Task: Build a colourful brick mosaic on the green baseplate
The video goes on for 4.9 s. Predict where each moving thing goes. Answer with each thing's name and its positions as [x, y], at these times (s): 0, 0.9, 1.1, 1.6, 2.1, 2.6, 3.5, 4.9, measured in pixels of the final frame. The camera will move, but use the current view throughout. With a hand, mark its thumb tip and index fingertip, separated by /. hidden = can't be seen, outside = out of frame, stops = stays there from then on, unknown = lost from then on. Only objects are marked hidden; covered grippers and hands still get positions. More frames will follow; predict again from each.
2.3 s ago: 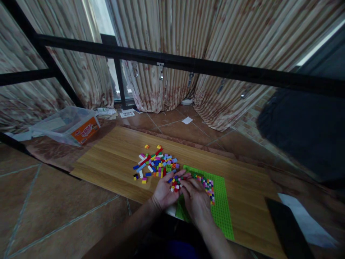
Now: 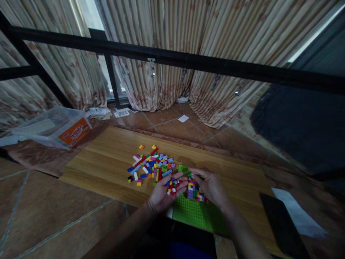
small green brick: hidden [178, 181] [178, 181] [185, 178] [192, 176] [191, 176] [191, 176] hidden
right hand: [193, 174]/[187, 170] [182, 185]/[178, 181] [181, 183]/[176, 179] [202, 176]/[199, 175] [195, 175]/[193, 176] [194, 176]/[192, 179] [200, 180]/[196, 177] [180, 187]/[173, 185]

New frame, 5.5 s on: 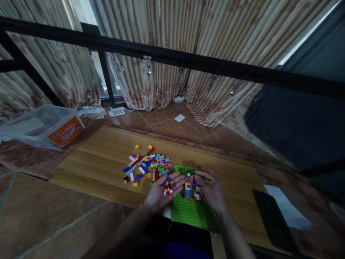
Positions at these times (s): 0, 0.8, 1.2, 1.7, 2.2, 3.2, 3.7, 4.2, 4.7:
green baseplate with brick mosaic: [195, 197] [195, 197] [195, 197] [195, 197] [197, 191] stops
right hand: [196, 175]/[194, 173] [191, 176]/[190, 174] [190, 177]/[189, 174] [189, 198]/[193, 174] [181, 194]/[176, 184] [202, 172]/[196, 169] [199, 171]/[193, 160] [197, 170]/[191, 160] [196, 171]/[190, 161]

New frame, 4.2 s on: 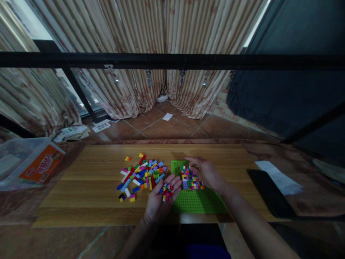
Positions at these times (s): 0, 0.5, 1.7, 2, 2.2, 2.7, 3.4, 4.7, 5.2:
small red brick: hidden hidden [167, 198] [179, 191] [189, 182] [193, 168] [189, 167] hidden hidden
small blue brick: hidden hidden hidden hidden hidden hidden hidden [160, 192] [177, 181]
left hand: [164, 180]/[173, 177] [164, 181]/[173, 176] [162, 180]/[173, 175] [164, 181]/[173, 174] [164, 182]/[174, 175] [165, 181]/[174, 176] [165, 181]/[174, 176] [160, 180]/[166, 183] [161, 179]/[173, 178]
right hand: [191, 167]/[183, 159] [191, 169]/[182, 160] [169, 201]/[163, 197] [180, 193]/[175, 190] [190, 183]/[185, 178] [192, 168]/[190, 164] [191, 169]/[188, 166] [163, 191]/[159, 193] [180, 182]/[179, 182]

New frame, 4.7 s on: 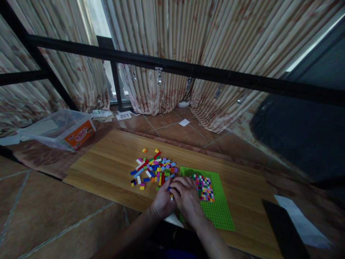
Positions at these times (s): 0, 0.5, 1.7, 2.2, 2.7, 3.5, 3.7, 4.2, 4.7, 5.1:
small blue brick: [170, 189] [189, 183] [207, 177] [203, 176] [201, 176] hidden hidden hidden hidden hidden
left hand: [171, 178]/[176, 182] [172, 177]/[184, 180] [174, 178]/[185, 178] [174, 177]/[186, 179] [175, 178]/[187, 179] [171, 177]/[183, 177] stops
right hand: [172, 188]/[168, 189] [192, 185]/[190, 185] [207, 176]/[205, 179] [205, 176]/[200, 180] [203, 177]/[199, 179] [213, 182]/[210, 176] [189, 189]/[183, 185] [179, 187]/[175, 186] [216, 179]/[212, 176] [210, 176]/[208, 175]

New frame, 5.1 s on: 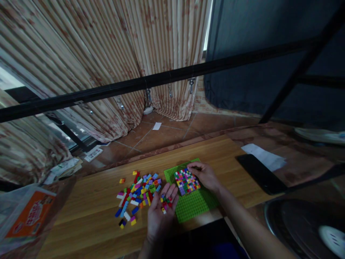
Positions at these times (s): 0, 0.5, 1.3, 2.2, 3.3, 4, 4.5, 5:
right hand: [188, 169]/[187, 168] [188, 170]/[186, 169] [184, 179]/[180, 178] [185, 183]/[178, 179] [188, 169]/[187, 167] [190, 171]/[189, 165] [173, 205]/[169, 206] [174, 203]/[171, 209]

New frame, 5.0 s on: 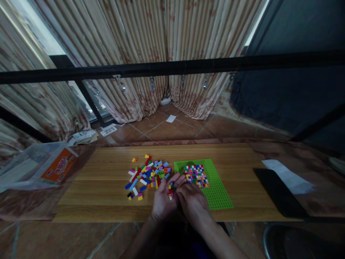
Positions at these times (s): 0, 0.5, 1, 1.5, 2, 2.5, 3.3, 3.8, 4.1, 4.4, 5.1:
small red brick: hidden [177, 190] [185, 173] [185, 171] [185, 171] [185, 171] hidden hidden hidden hidden hidden
small purple brick: hidden hidden hidden hidden hidden hidden hidden [171, 188] [173, 189] [189, 173] [187, 170]
right hand: [180, 192]/[177, 196] [183, 188]/[178, 193] [187, 170]/[185, 171] [187, 170]/[184, 171] [188, 170]/[184, 172] [188, 172]/[184, 171] [191, 175]/[187, 172] [174, 187]/[168, 186] [175, 187]/[171, 187] [191, 174]/[190, 171] [190, 170]/[186, 171]

